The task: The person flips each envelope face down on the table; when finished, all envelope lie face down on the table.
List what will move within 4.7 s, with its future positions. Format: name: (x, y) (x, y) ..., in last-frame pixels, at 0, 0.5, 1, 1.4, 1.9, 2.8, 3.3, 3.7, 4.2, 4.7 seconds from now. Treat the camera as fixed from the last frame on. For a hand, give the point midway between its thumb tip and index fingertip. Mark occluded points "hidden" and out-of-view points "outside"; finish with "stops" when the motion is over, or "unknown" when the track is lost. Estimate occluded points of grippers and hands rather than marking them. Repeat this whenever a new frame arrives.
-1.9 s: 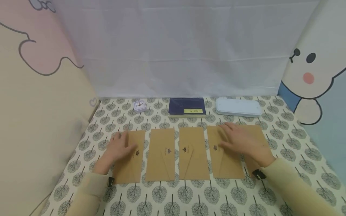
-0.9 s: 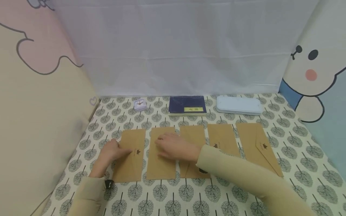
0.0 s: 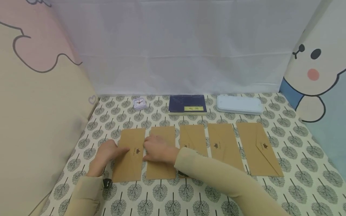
brown paper envelope: (130, 154) (130, 154) (129, 154) (129, 151) (132, 148) (135, 146) (134, 150) (132, 150) stops
left hand: (121, 151) (121, 149) (118, 149) (117, 143) (126, 138) (130, 143) (126, 148) (123, 149) stops
right hand: (144, 156) (144, 156) (144, 157) (141, 156) (128, 149) (135, 141) (144, 146) (143, 150) (141, 152) (139, 150)

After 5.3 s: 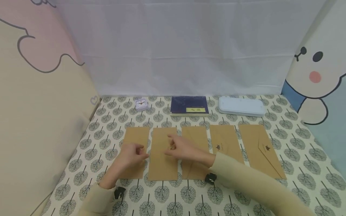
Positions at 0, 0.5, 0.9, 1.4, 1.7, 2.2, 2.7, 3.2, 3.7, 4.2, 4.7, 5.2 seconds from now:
left hand: (145, 155) (150, 162) (151, 161) (154, 160) (158, 148) (164, 143) (162, 144) (152, 143) (147, 148) (151, 157) (154, 155) (164, 149)
right hand: (165, 143) (171, 146) (171, 144) (172, 142) (171, 142) (163, 145) (162, 145) (164, 144) (169, 146) (170, 148) (170, 149) (183, 145)

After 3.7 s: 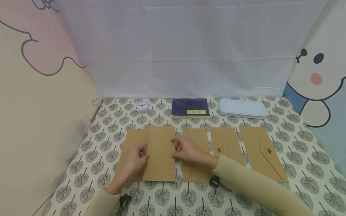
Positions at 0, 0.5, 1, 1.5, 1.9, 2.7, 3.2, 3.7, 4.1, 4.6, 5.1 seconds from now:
left hand: (147, 150) (152, 160) (155, 157) (165, 151) (183, 163) (187, 161) (196, 152) (199, 144) (195, 140) (186, 141) (182, 148)
right hand: (170, 149) (170, 151) (171, 152) (183, 147) (202, 145) (206, 143) (203, 144) (197, 144) (197, 142) (199, 146) (202, 148)

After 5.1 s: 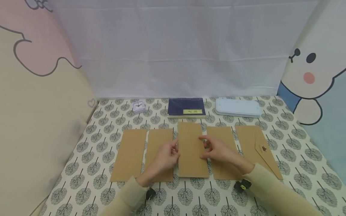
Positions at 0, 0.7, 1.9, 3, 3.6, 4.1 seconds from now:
left hand: (179, 147) (179, 156) (212, 151) (214, 159) (216, 158) (225, 152)
right hand: (198, 147) (198, 148) (222, 143) (231, 144) (235, 141) (229, 140)

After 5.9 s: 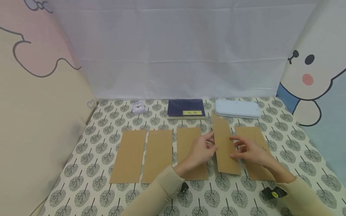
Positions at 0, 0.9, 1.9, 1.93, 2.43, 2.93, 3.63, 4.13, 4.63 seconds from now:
left hand: (215, 138) (210, 156) (225, 156) (227, 157) (245, 161) (247, 157) (248, 160) (250, 158) (256, 151)
right hand: (229, 146) (228, 150) (235, 146) (237, 145) (254, 145) (264, 147) (266, 146) (268, 143) unknown

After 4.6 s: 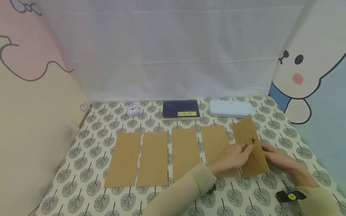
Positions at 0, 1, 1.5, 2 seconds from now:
left hand: (250, 150) (242, 137) (242, 149) (240, 156)

